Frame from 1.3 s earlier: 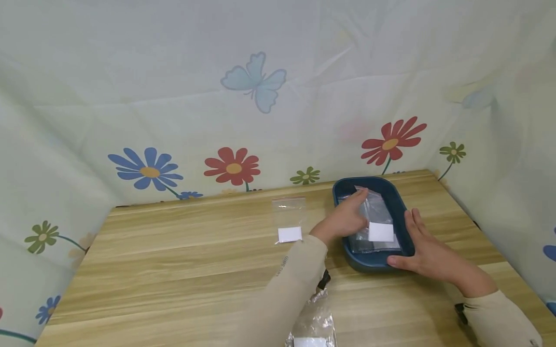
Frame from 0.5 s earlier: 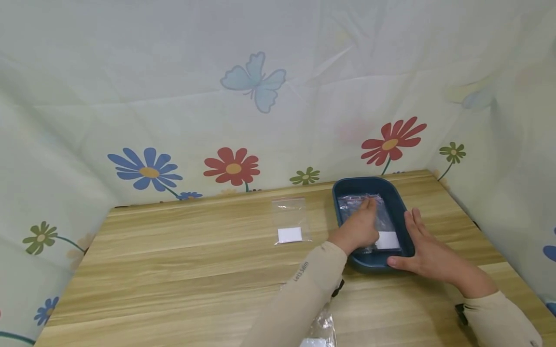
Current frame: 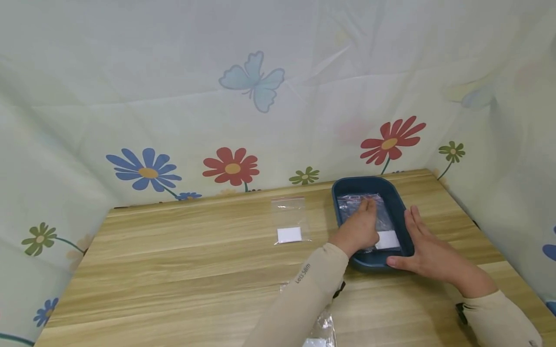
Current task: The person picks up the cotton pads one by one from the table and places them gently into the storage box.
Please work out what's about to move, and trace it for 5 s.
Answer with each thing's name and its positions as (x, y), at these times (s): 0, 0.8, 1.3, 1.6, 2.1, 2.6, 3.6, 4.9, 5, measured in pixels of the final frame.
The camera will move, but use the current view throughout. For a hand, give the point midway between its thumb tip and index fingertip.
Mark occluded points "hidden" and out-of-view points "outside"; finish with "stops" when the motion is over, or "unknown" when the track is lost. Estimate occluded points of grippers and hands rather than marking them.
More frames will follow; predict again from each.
left hand: (365, 214) (365, 216) (364, 215) (346, 208) (270, 214) (269, 225) (274, 224) (270, 215) (270, 214)

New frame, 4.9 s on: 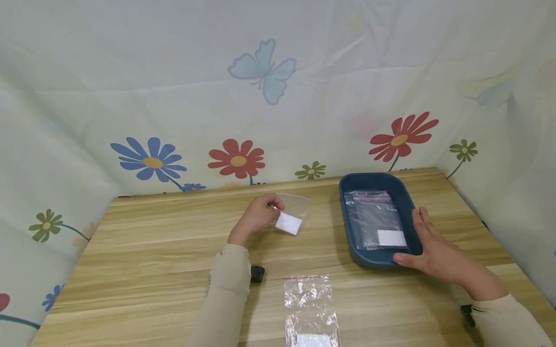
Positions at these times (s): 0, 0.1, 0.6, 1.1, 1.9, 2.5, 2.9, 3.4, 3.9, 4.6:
cotton pad in clear zip bag: (290, 213) (290, 212) (287, 209) (288, 207) (288, 205) (288, 203) (289, 204) (303, 201) (319, 195) (342, 213)
left hand: (275, 209) (275, 209) (276, 207) (277, 206) (275, 192) (275, 191) (276, 191) (289, 190) (307, 185) (325, 207)

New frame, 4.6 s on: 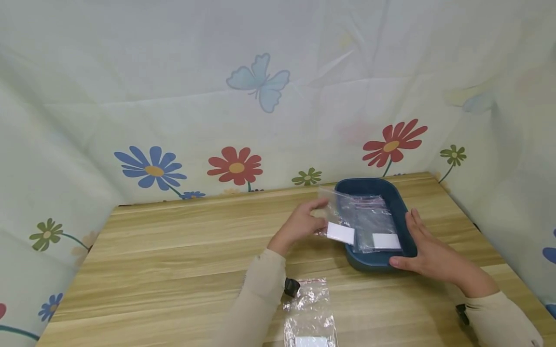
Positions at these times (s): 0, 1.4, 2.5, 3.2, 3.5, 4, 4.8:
cotton pad in clear zip bag: (337, 216) (365, 214) (377, 222) stops
left hand: (321, 210) (351, 204) (367, 212) (366, 215) (362, 212) (348, 212) (292, 277)

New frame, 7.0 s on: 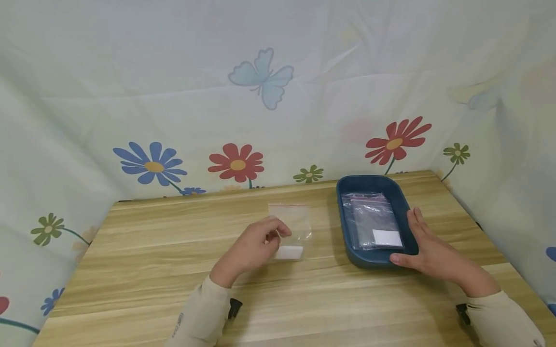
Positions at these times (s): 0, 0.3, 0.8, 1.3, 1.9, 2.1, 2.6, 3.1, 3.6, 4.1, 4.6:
cotton pad in clear zip bag: (289, 232) (280, 228) (280, 223) (277, 224) (305, 218) (324, 217) (353, 209) (376, 210) (381, 217) stops
left hand: (279, 236) (277, 231) (270, 227) (271, 222) (286, 208) (301, 205) (330, 196) (357, 195) (364, 202) (366, 205) (361, 207)

